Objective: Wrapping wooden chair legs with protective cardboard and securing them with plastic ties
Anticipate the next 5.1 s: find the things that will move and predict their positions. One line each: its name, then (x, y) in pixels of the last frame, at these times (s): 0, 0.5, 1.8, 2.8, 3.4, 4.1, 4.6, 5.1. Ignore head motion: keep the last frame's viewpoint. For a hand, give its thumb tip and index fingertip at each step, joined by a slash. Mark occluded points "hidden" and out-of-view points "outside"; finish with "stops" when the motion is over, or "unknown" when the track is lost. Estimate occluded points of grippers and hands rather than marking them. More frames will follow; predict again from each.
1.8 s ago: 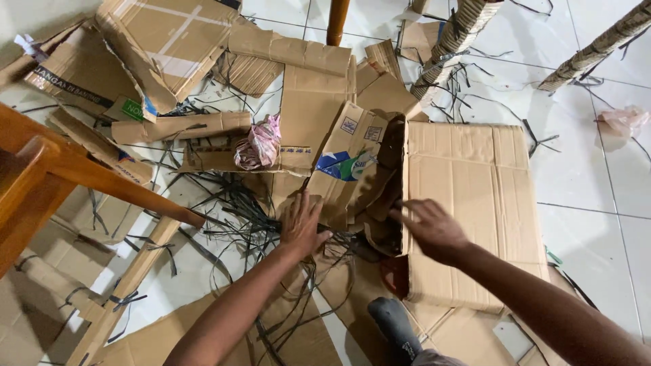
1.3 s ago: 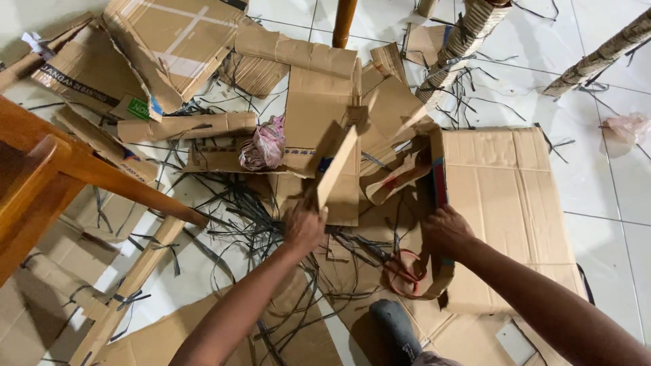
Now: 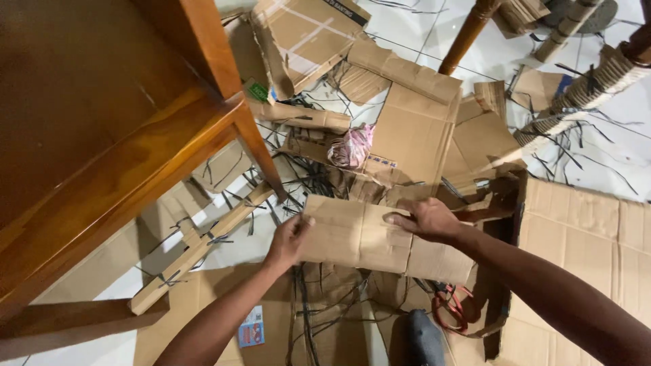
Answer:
small cardboard piece with a printed logo: (371, 237) (325, 245) outside (54, 325) (12, 356) (52, 314) (107, 277) (139, 261)
glossy brown wooden chair: (97, 132) (97, 132) (97, 132) (97, 132) (97, 132) (57, 113) (52, 110) (17, 177)
left hand: (311, 220)/(310, 229) (295, 229)/(291, 229) outside (108, 304)/(56, 301) (93, 307)/(48, 308) (114, 272)/(63, 274) (169, 262)/(125, 234) (178, 255)/(148, 242)
right hand: (393, 221)/(401, 214) (345, 225)/(353, 235) (162, 351)/(179, 347) (88, 309)/(78, 278) outside outside/(30, 304) (79, 298)/(92, 271) (217, 275)/(214, 247)

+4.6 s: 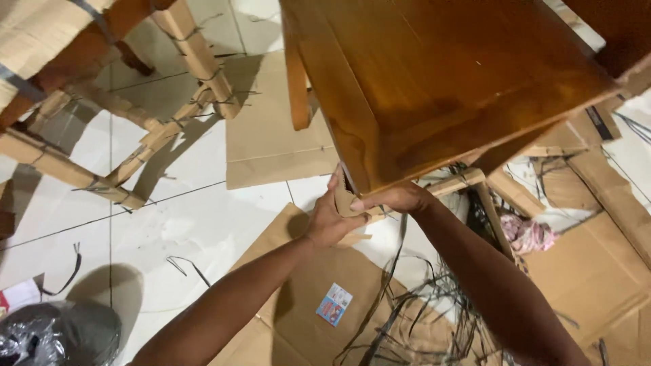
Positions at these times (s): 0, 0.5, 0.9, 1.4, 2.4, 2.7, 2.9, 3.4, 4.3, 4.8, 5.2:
glossy brown wooden chair: (442, 76) (405, 139) stops
left hand: (366, 218)/(343, 173) (369, 218)/(358, 191) (365, 226)/(359, 198) (364, 226)/(362, 203) (360, 228)/(361, 199) stops
right hand: (338, 204)/(336, 187) (365, 251)/(376, 228) (341, 235)/(352, 221) (381, 246)/(383, 240) (500, 350)/(503, 354) (464, 317)/(470, 323) (460, 277)/(458, 267) (464, 253)/(464, 251) (433, 357)/(428, 351) (453, 312)/(448, 306) (439, 308)/(442, 306)

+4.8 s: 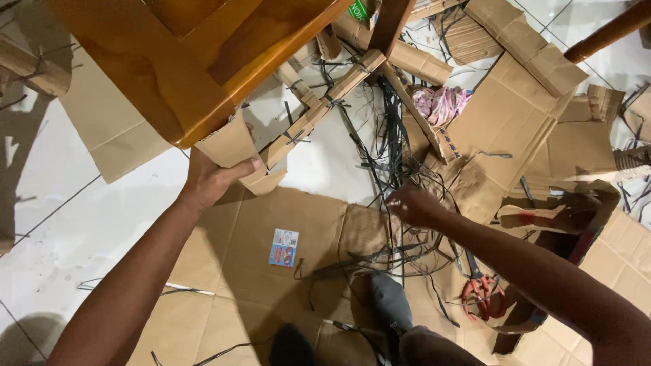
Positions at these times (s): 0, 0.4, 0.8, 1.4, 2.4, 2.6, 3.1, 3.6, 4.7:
right hand: (392, 208)/(387, 205) (379, 210)/(382, 207) (399, 289)/(396, 284) (402, 156)/(402, 154) (402, 174)/(398, 175) (393, 159)/(388, 160) (392, 189)/(391, 189) (356, 173)/(355, 168) (368, 153)/(358, 143)

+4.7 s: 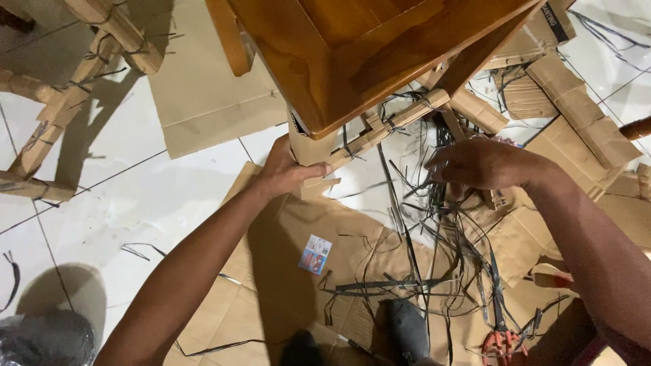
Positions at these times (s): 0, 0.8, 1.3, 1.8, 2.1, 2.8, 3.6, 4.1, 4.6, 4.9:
small cardboard piece with a printed logo: (310, 153) (309, 152) (293, 147) (299, 150) (296, 155) (306, 160) (309, 154) (303, 157) stops
black plastic tie: (425, 178) (371, 187) (360, 188) (270, 144) (265, 145) (271, 159) (287, 179) (300, 165) (298, 162) (300, 148)
left hand: (329, 169)/(324, 150) (324, 173)/(322, 147) (327, 168)/(325, 147) (323, 172)/(321, 146) (331, 169)/(295, 118) (277, 141)/(287, 150) (291, 165)/(297, 179) (305, 173)/(306, 187) (305, 179)/(304, 196) (309, 192)/(306, 203)
right hand: (435, 179)/(422, 168) (351, 129)/(342, 131) (301, 163)/(298, 143) (303, 166)/(301, 151) (298, 164)/(282, 138) (302, 166)/(296, 142) (320, 151)/(350, 128) (322, 160)/(340, 155) (294, 182)/(284, 179) (281, 175)/(259, 171)

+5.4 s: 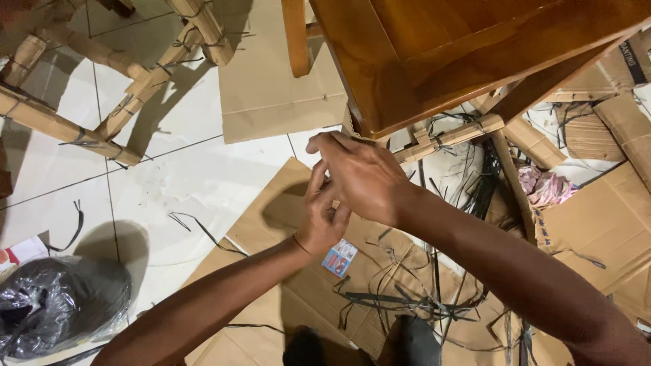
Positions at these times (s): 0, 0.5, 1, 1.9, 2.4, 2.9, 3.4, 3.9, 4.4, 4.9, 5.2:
black plastic tie: (351, 139) (366, 182) (367, 183) (372, 180) (373, 179) (367, 176) (366, 174) (366, 180) (370, 175) (370, 170) (369, 169)
left hand: (350, 194)/(356, 187) (362, 190)/(361, 195) (368, 192)/(363, 198) (367, 196)/(369, 198) (380, 191)/(379, 196) (374, 189)/(377, 188) (354, 184)/(360, 177) (362, 180)/(365, 179) (370, 178)/(370, 181) (369, 178)/(365, 184) (366, 179)/(363, 185)
right hand: (333, 171)/(310, 158) (409, 207)/(399, 178) (398, 150)/(396, 143) (379, 183)/(377, 197) (369, 217)/(374, 217) (374, 178)/(371, 167) (373, 180)/(374, 186) (380, 200)/(380, 205) (380, 195)/(379, 196) (385, 162)/(391, 157) (386, 169)/(387, 158)

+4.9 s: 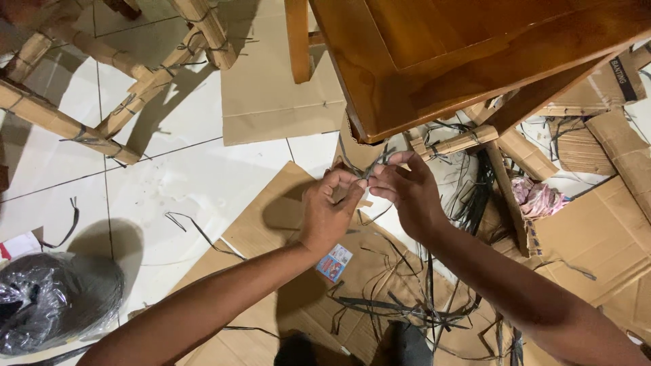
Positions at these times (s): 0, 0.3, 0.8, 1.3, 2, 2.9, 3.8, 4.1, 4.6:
black plastic tie: (364, 174) (363, 173) (362, 177) (362, 176) (369, 166) (376, 163) (370, 166) stops
left hand: (363, 182)/(359, 187) (360, 182)/(356, 188) (361, 184)/(357, 190) (352, 180)/(351, 188) (360, 181)/(357, 192) (365, 181)/(356, 183) (365, 180)/(355, 182) (338, 155)/(346, 168) (354, 177)/(356, 192)
right hand: (379, 167)/(385, 162) (379, 174)/(381, 163) (374, 176)/(379, 170) (408, 161)/(401, 164) (396, 136)/(397, 128) (394, 149)/(397, 161) (378, 172)/(399, 187) (379, 170)/(393, 183) (383, 176)/(377, 169)

